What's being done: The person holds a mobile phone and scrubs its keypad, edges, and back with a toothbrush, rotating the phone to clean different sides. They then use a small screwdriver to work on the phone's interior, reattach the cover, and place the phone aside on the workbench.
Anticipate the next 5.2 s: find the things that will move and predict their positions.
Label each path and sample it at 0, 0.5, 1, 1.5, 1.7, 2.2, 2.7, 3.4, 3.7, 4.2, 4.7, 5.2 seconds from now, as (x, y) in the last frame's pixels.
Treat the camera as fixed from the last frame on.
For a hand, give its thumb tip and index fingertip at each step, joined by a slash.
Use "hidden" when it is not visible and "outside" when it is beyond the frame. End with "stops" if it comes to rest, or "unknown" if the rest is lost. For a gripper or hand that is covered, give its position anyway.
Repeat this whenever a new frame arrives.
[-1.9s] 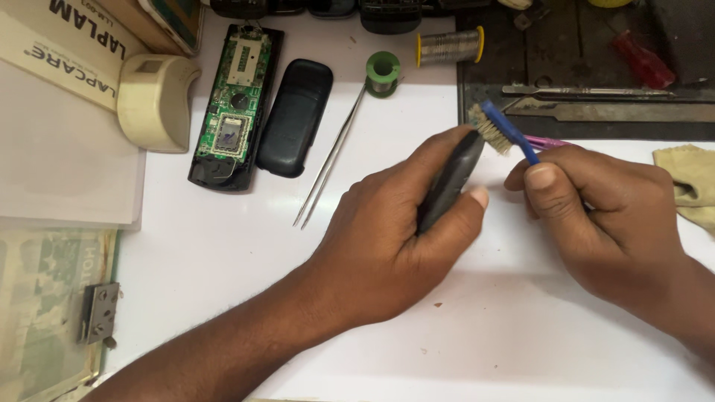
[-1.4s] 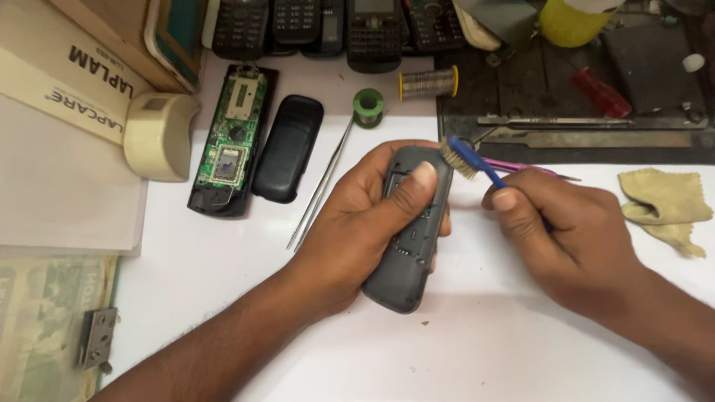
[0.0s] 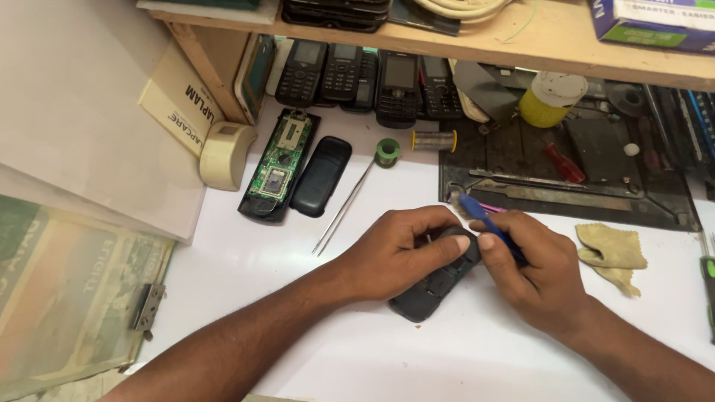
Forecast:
dark grey mobile phone: (437, 275) (438, 275) (421, 255) (425, 268) (427, 267) (434, 265) (434, 265) (434, 265) (434, 265) (442, 266) (437, 264) (436, 268)
blue toothbrush: (495, 230) (495, 231) (501, 188) (501, 175) (514, 170) (503, 178) (529, 154) (501, 227) (502, 233) (501, 239) stops
small purple screwdriver: (494, 209) (494, 209) (494, 209) (494, 209) (494, 209) (494, 209) (494, 209) (494, 209) (494, 209) (511, 211) (505, 210) (596, 187)
left hand: (464, 246)/(471, 242) (467, 243)/(475, 245) (444, 229)/(434, 207) (433, 243)/(428, 219) (415, 224)/(420, 212) (361, 206)/(364, 201) (377, 190)/(376, 193) (391, 255)/(399, 234) (390, 256)/(400, 230) (406, 268)/(406, 241) (418, 290)/(419, 238) (399, 273)/(420, 232)
right hand: (485, 241)/(481, 228) (484, 242)/(489, 245) (490, 196)/(502, 187) (486, 195)/(484, 172) (494, 193)/(504, 169) (491, 216)/(498, 189) (519, 194)/(519, 176) (516, 263)/(502, 236) (517, 268)/(507, 241) (504, 247)/(503, 229) (490, 233)/(497, 224) (584, 206)/(604, 191)

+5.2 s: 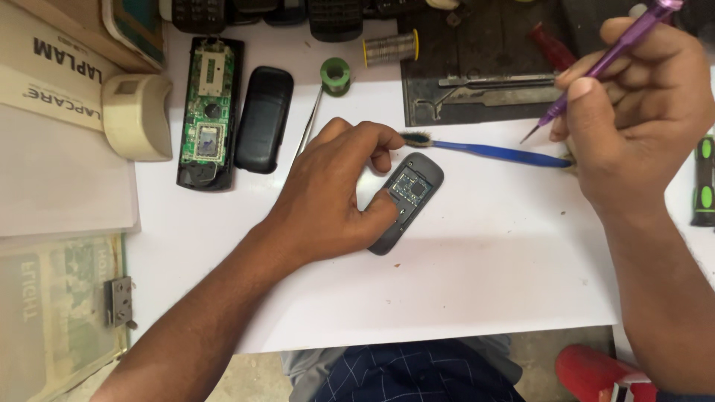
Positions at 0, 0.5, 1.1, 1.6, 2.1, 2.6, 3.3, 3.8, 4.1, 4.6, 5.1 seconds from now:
dark grey mobile phone: (404, 203) (398, 204) (408, 205) (410, 204) (409, 202) (410, 202) (409, 202) (409, 202) (409, 203) (396, 215) (398, 212)
blue toothbrush: (488, 151) (488, 151) (475, 142) (538, 97) (550, 95) stops
small purple screwdriver: (600, 67) (600, 85) (501, 142) (582, 83) (543, 156) (466, 230) (451, 235) (445, 246) (409, 252) hidden hidden
left hand: (378, 199)/(394, 149) (364, 246)/(404, 187) (383, 265)/(404, 195) (384, 267)/(400, 178) (395, 258)/(417, 138) (399, 256)/(419, 140) (401, 256)/(422, 140) (401, 255)/(421, 139) (402, 254)/(422, 136) (409, 255)/(424, 135) (410, 253)/(428, 137)
right hand: (585, 80)/(611, 57) (619, 71)/(623, 76) (479, 149)/(481, 135) (553, 97)/(556, 80) (545, 136)/(549, 119) (475, 210)/(483, 183) (469, 214)/(477, 187) (454, 226)/(479, 205) (491, 218)/(469, 195) (487, 222)/(466, 205) (516, 227)/(500, 212)

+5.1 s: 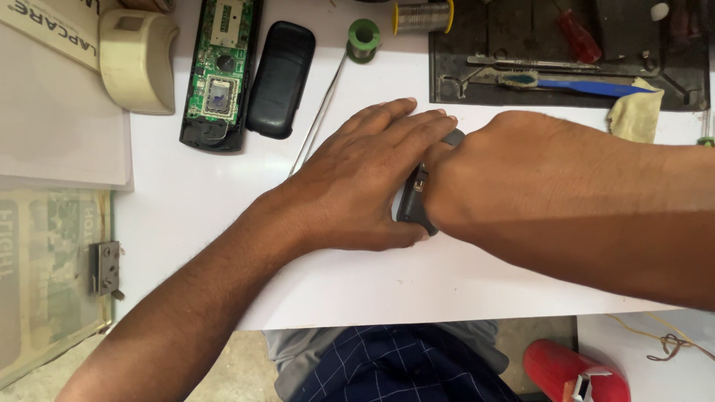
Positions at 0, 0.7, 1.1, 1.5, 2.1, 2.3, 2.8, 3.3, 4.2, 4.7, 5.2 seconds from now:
dark grey mobile phone: (419, 190) (420, 188) (427, 182) (421, 185) (432, 180) (429, 182) (445, 186) (440, 172) (387, 126) (363, 108) (367, 108)
small purple screwdriver: hidden hidden hidden hidden (533, 161) (538, 115) (498, 144) (508, 128) (510, 132) (413, 194) (413, 192)
left hand: (414, 238)/(443, 121) (415, 235)/(442, 117) (417, 236)/(442, 118) (417, 234)/(443, 117) (426, 252)/(451, 113) (421, 252)/(446, 117) (423, 237)/(480, 123) (427, 210)/(468, 140) (369, 72)/(424, 118) (342, 50)/(398, 100) (355, 56)/(395, 101)
right hand: (529, 216)/(513, 200) (505, 210)/(492, 195) (524, 211)/(519, 195) (523, 215)/(503, 199) (521, 178)/(522, 153) (531, 119)/(536, 114) (479, 158)/(484, 127) (492, 144)/(491, 125) (513, 142)/(509, 122) (416, 207)/(413, 183) (413, 204)/(409, 180)

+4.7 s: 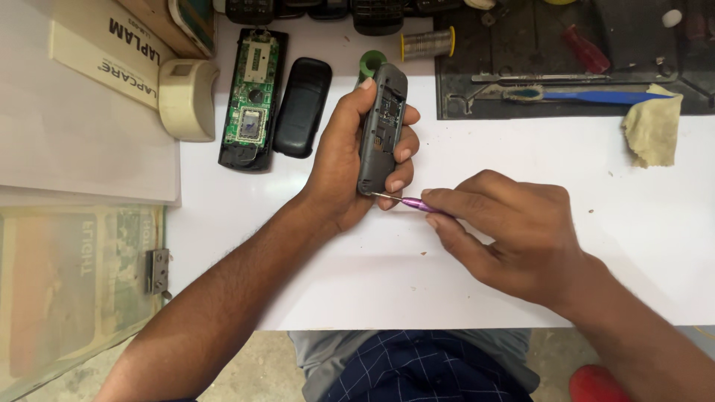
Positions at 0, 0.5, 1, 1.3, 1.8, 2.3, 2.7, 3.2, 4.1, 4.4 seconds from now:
dark grey mobile phone: (382, 130) (385, 130) (389, 142) (389, 143) (397, 145) (377, 134) (390, 156) (392, 164) stops
small purple screwdriver: (430, 208) (429, 206) (432, 222) (433, 220) (428, 218) (465, 170) (481, 144) (484, 142) (481, 149) (477, 155)
left hand: (361, 80)/(414, 120) (372, 84)/(412, 121) (388, 87)/(408, 140) (393, 82)/(405, 139) (406, 90)/(411, 138) (371, 77)/(404, 124) (378, 96)/(445, 149) (373, 104)/(450, 135) (383, 118)/(436, 141) (385, 121)/(436, 135)
right hand: (434, 220)/(429, 197) (430, 217)/(425, 195) (424, 233)/(431, 212) (427, 231)/(431, 212) (429, 231)/(428, 225) (457, 182)/(453, 162) (479, 141)/(470, 129) (479, 146)/(488, 129) (475, 155)/(488, 137) (469, 160)/(480, 144)

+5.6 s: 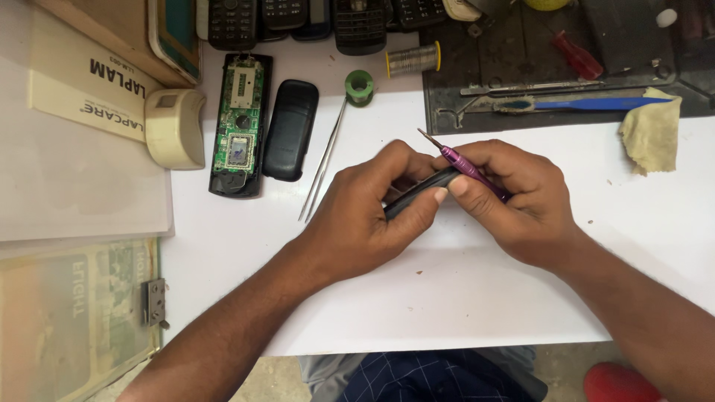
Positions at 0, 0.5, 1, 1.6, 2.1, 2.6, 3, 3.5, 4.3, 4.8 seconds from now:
dark grey mobile phone: (421, 192) (402, 180) (391, 177) (392, 180) (390, 184) (379, 160) (402, 162) (402, 198) (374, 178) (372, 178)
small purple screwdriver: (467, 168) (469, 152) (462, 154) (462, 152) (457, 151) (482, 143) (475, 161) (461, 166) (443, 183) (448, 183)
left hand: (442, 199)/(428, 184) (396, 144)/(408, 152) (372, 129)/(425, 116) (377, 138)/(425, 117) (381, 140)/(415, 124) (377, 133)/(366, 125) (385, 139)/(376, 127) (419, 196)/(439, 199) (366, 117)/(415, 156) (368, 123)/(395, 155)
right hand: (456, 186)/(442, 169) (467, 170)/(470, 146) (477, 162)/(453, 158) (468, 165)/(468, 148) (471, 162)/(464, 152) (468, 160)/(467, 147) (460, 178)/(460, 177) (460, 180)/(459, 149) (436, 197)/(439, 175) (435, 194)/(435, 178)

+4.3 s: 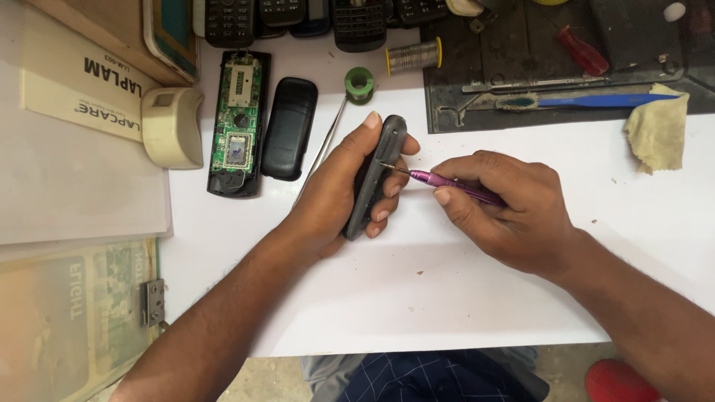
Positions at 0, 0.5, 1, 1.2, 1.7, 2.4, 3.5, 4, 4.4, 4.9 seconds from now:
dark grey mobile phone: (375, 176) (374, 176) (383, 172) (385, 173) (389, 171) (315, 117) (297, 114) (288, 109) (317, 122) (377, 167)
small purple screwdriver: (447, 184) (456, 183) (451, 191) (449, 193) (446, 192) (505, 116) (568, 102) (579, 85) stops
black phone back cover: (288, 128) (288, 128) (288, 128) (288, 128) (288, 128) hidden (320, 111) (298, 101) (339, 113) (408, 146)
left hand: (367, 115)/(416, 154) (369, 121)/(396, 153) (375, 127)/(402, 159) (381, 127)/(405, 161) (383, 128)/(406, 165) (319, 145)/(316, 97) (303, 138)/(280, 99) (305, 147)/(279, 108) (362, 133)/(346, 108) (419, 177)/(405, 156)
right hand: (438, 195)/(441, 173) (437, 193)/(437, 176) (431, 202)/(439, 192) (432, 201)/(434, 192) (434, 206)/(442, 193) (475, 135)/(481, 121) (474, 130)/(477, 111) (463, 134)/(467, 117) (427, 182)/(436, 130) (412, 216)/(418, 141)

